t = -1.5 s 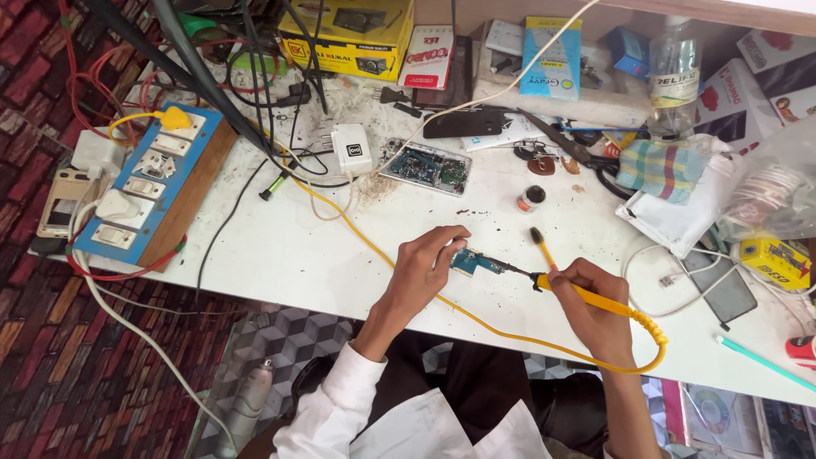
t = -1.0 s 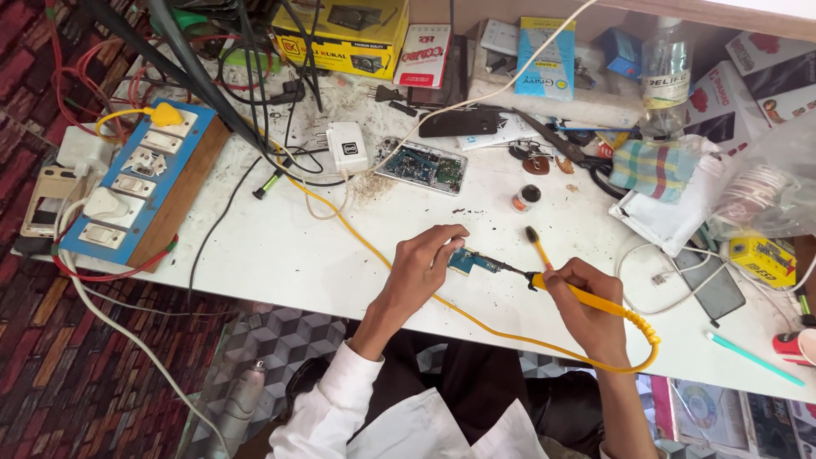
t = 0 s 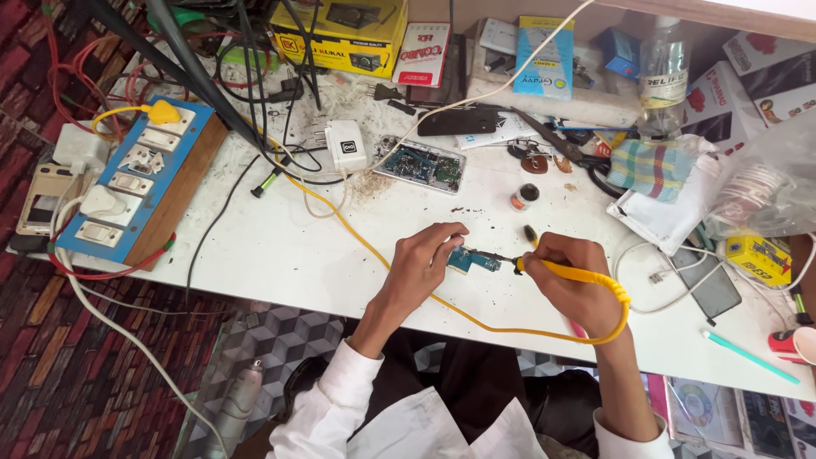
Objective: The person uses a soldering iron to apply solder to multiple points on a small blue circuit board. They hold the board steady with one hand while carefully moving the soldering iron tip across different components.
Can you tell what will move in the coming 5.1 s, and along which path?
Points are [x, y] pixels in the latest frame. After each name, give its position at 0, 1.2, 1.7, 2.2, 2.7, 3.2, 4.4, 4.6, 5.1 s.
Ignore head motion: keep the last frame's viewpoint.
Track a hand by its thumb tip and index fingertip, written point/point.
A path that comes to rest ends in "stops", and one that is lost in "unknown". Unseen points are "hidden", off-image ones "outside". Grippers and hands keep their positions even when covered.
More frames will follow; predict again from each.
yellow soldering iron: [551, 268] [574, 274] [557, 290] [565, 308] [556, 308] [550, 306] [559, 296] [557, 294] [558, 310]
right hand: [529, 260]/[544, 272] [563, 263]/[564, 272] [536, 275]/[546, 288] [551, 291]/[554, 303] [539, 292]/[546, 305] [533, 289]/[538, 302] [542, 280]/[545, 290] [541, 278]/[542, 288] [544, 294]/[546, 304]

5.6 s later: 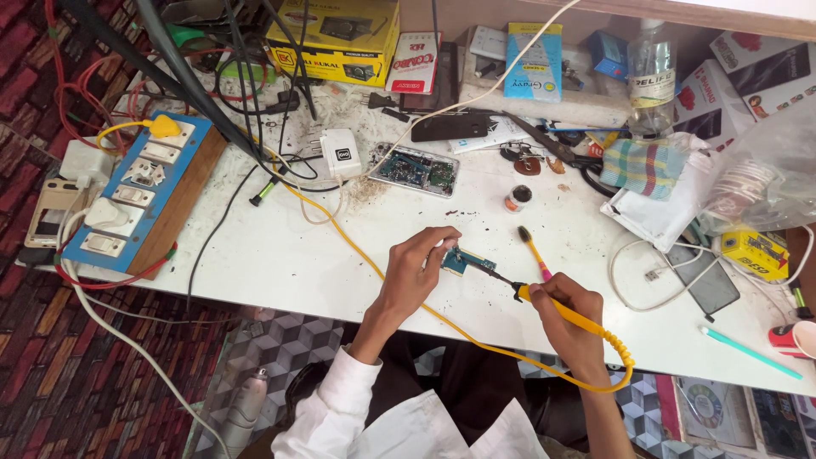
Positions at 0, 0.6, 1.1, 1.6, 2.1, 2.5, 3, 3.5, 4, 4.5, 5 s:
yellow soldering iron: [551, 303] [558, 303] [550, 302] [546, 293] [555, 302] [550, 298] [549, 296] [549, 294] [553, 297] [553, 294] [553, 285]
right hand: [535, 289]/[538, 300] [541, 284]/[541, 298] [535, 287]/[536, 295] [529, 279]/[535, 290] [539, 288]/[542, 298] [534, 284]/[539, 294] [533, 281]/[539, 292] [534, 278]/[540, 290] [538, 283]/[542, 293] [538, 280]/[543, 290] [537, 270]/[546, 285]

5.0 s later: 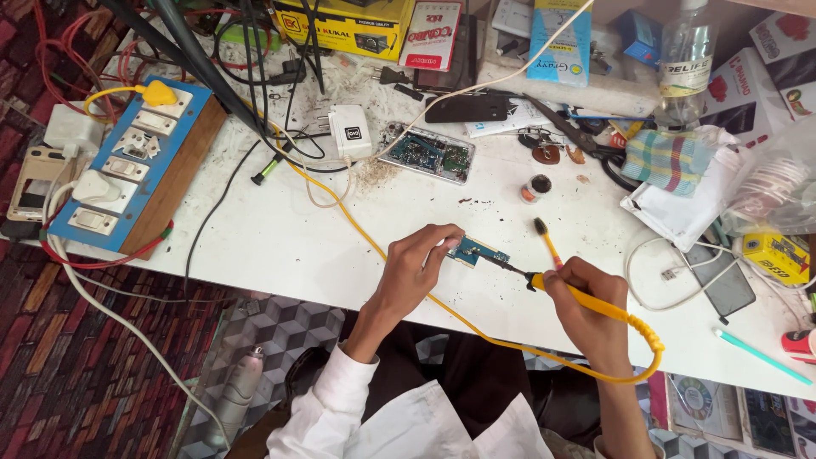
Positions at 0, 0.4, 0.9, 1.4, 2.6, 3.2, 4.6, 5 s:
yellow soldering iron: [566, 291] [565, 284] [557, 281] [556, 292] [568, 308] [569, 309] [564, 300] [564, 300]
left hand: [452, 241]/[458, 231] [450, 239]/[458, 227] [451, 237]/[458, 223] [451, 236]/[458, 224] [452, 236]/[458, 225] [468, 233]/[477, 221] [461, 240]/[469, 227] [462, 239]/[470, 225]
right hand: [551, 274]/[559, 290] [546, 272]/[554, 283] [537, 274]/[548, 282] [537, 278]/[548, 291] [550, 291]/[555, 302] [551, 292]/[556, 303] [546, 283]/[554, 294] [547, 283]/[555, 293]

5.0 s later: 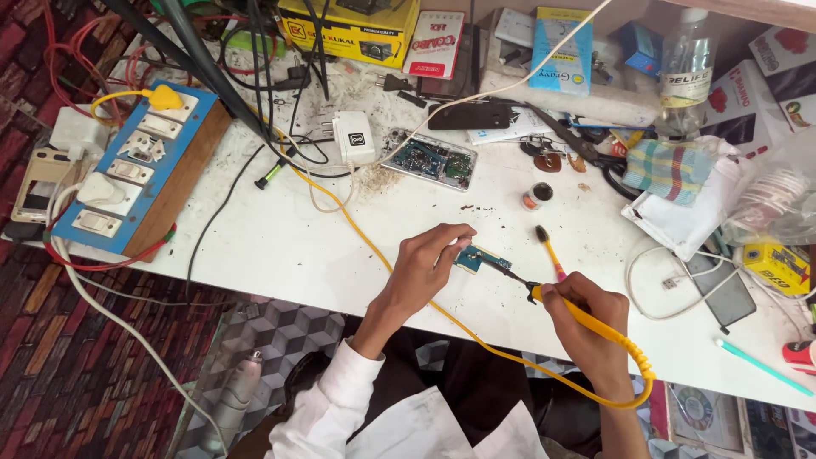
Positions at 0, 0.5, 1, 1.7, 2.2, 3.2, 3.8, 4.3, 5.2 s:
yellow soldering iron: [565, 305] [563, 303] [556, 293] [548, 291] [545, 288] [547, 273] [546, 270] [553, 258] [545, 262]
right hand: [548, 287]/[556, 298] [546, 287]/[556, 301] [538, 279]/[550, 294] [524, 290]/[533, 290] [520, 283]/[537, 288] [522, 272]/[543, 278] [519, 271]/[547, 276] [529, 253]/[549, 262] [519, 266]/[534, 266]

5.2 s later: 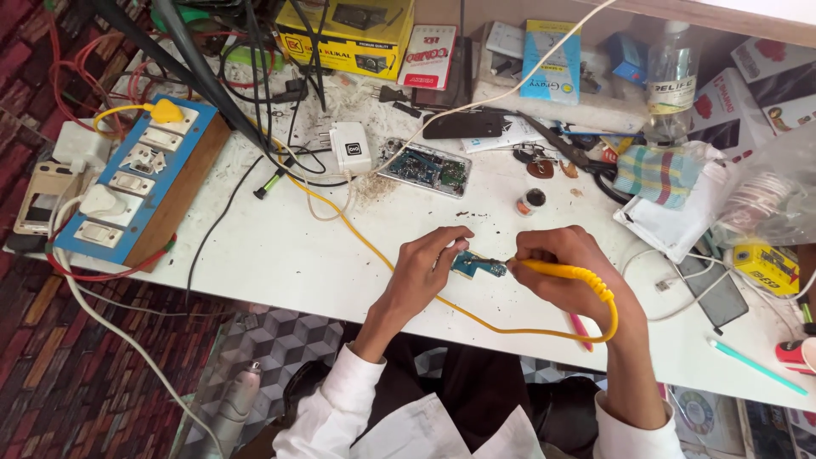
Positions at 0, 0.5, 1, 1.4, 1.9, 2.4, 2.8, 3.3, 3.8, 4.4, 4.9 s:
yellow soldering iron: [541, 266] [546, 260] [547, 259] [540, 264] [548, 258] [549, 255] [543, 261] [547, 264] [571, 276] [568, 274] [565, 289]
right hand: [516, 271]/[530, 270] [519, 259]/[544, 263] [519, 259]/[541, 264] [514, 267]/[534, 269] [520, 258]/[542, 264] [520, 255]/[541, 260] [515, 265]/[538, 266] [516, 260]/[535, 269] [551, 269]/[557, 270] [547, 265]/[556, 269] [543, 279]/[553, 283]

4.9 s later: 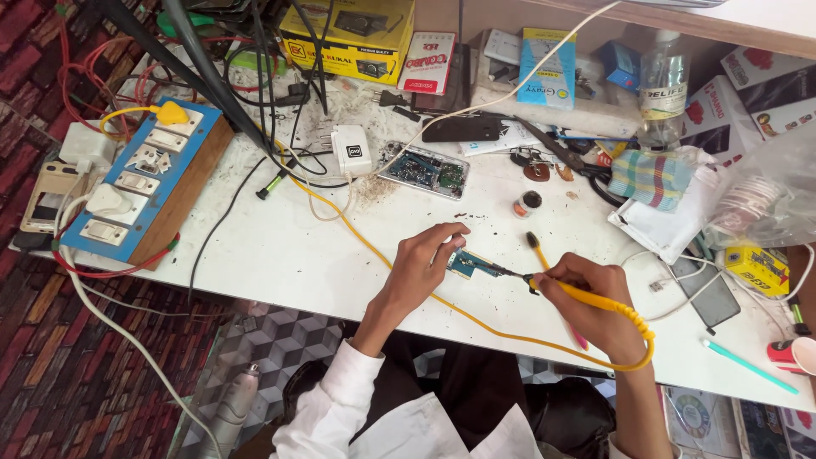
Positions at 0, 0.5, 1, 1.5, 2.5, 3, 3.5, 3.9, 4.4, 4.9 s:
yellow soldering iron: [562, 288] [560, 290] [557, 290] [560, 284] [551, 275] [556, 261] [550, 264] stops
right hand: [540, 278]/[551, 283] [539, 280]/[548, 286] [535, 281]/[547, 288] [540, 274]/[553, 288] [524, 274]/[537, 283] [532, 252]/[547, 268] [520, 266]/[538, 274] stops

